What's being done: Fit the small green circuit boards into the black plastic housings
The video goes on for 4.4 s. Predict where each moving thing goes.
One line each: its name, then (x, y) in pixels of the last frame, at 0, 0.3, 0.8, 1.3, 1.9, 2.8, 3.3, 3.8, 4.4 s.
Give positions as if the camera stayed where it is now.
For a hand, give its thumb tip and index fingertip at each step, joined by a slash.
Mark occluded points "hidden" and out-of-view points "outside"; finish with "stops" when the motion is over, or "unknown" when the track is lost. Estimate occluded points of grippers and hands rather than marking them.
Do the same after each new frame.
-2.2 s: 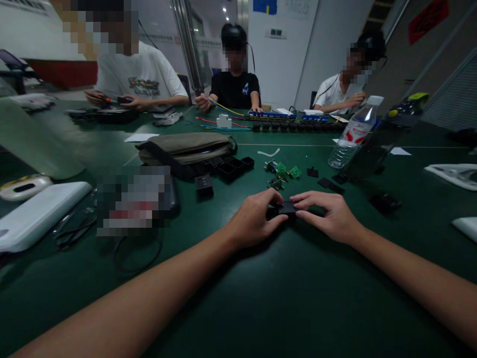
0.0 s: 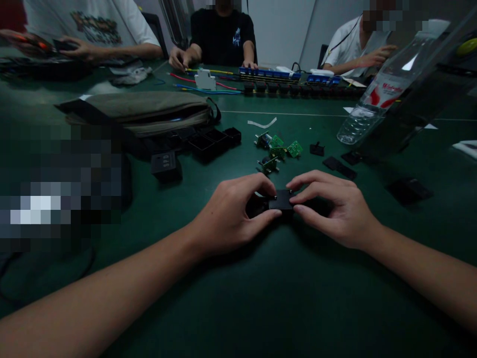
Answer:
black plastic housing: (281, 200) (281, 200) (280, 201) (283, 204) (320, 198) (342, 190) (344, 186) (352, 175) (373, 189)
black plastic housing: (166, 166) (166, 166) (166, 166) (166, 166) (166, 166) (166, 166) (166, 166) (166, 166) (201, 162)
left hand: (279, 213)/(276, 200) (280, 213)/(274, 203) (275, 213)/(271, 208) (275, 211)/(269, 208) (242, 189)/(241, 171) (147, 150)/(78, 110) unknown
right hand: (297, 209)/(291, 206) (293, 212)/(291, 206) (287, 214)/(291, 209) (287, 212)/(284, 208) (321, 198)/(321, 193) (340, 190)/(335, 182) (342, 189)/(334, 182) (352, 184)/(341, 177) (309, 192)/(301, 182)

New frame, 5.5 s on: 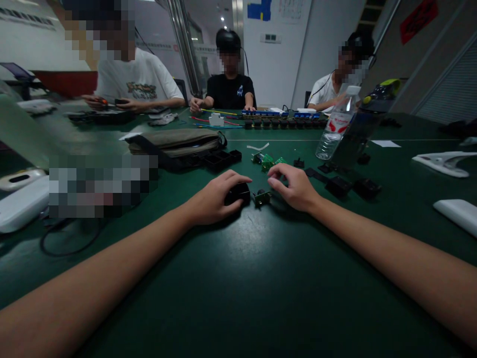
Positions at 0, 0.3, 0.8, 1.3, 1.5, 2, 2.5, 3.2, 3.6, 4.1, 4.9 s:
black plastic housing: (238, 194) (240, 195) (243, 198) (240, 196) (241, 196) (243, 192) (243, 191) (251, 183) (251, 185) (251, 185) (248, 178)
small green circuit board: (262, 198) (262, 199) (260, 199) (271, 185) (268, 185) (265, 184) (257, 190) (264, 182) (263, 184) (264, 184) (262, 181)
left hand: (244, 202)/(253, 184) (250, 208)/(262, 194) (250, 208)/(256, 187) (246, 205)/(245, 191) (247, 205)/(245, 190) (248, 203)/(246, 189) (251, 203)/(247, 186) (243, 195)/(244, 180) (243, 197)/(243, 182) (242, 196)/(244, 180) (239, 188)/(242, 174)
right hand: (269, 182)/(269, 179) (276, 183)/(282, 172) (261, 204)/(254, 187) (269, 190)/(264, 185) (267, 190)/(262, 185) (264, 189)/(259, 183) (254, 201)/(247, 185) (260, 192)/(253, 178) (260, 193)/(254, 180) (261, 193)/(255, 180) (260, 188)/(256, 172)

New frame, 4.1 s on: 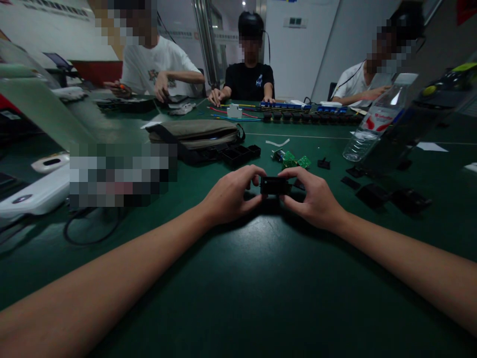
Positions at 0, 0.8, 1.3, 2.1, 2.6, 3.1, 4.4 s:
black plastic housing: (273, 185) (270, 178) (268, 175) (267, 180) (267, 182) (269, 181) (274, 178)
left hand: (262, 196)/(265, 179) (259, 188)/(264, 172) (269, 185)/(268, 174) (271, 192)/(266, 181) (270, 194)/(263, 185) (269, 191)/(266, 181) (272, 189)/(276, 174)
right hand: (283, 195)/(277, 180) (283, 190)/(279, 172) (279, 185)/(275, 171) (286, 183)/(278, 169) (277, 192)/(270, 176) (279, 191)/(271, 175) (278, 188)/(273, 174)

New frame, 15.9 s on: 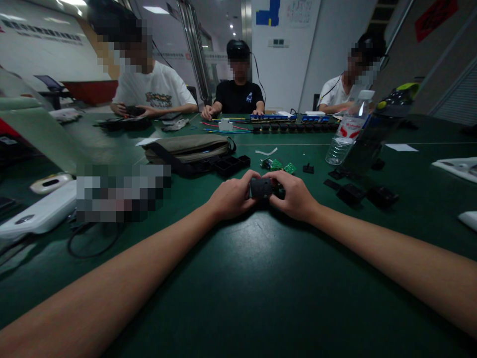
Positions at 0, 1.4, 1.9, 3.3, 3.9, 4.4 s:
right hand: (272, 196)/(262, 183) (273, 193)/(273, 193) (275, 189)/(269, 186) (271, 192)/(264, 178) stops

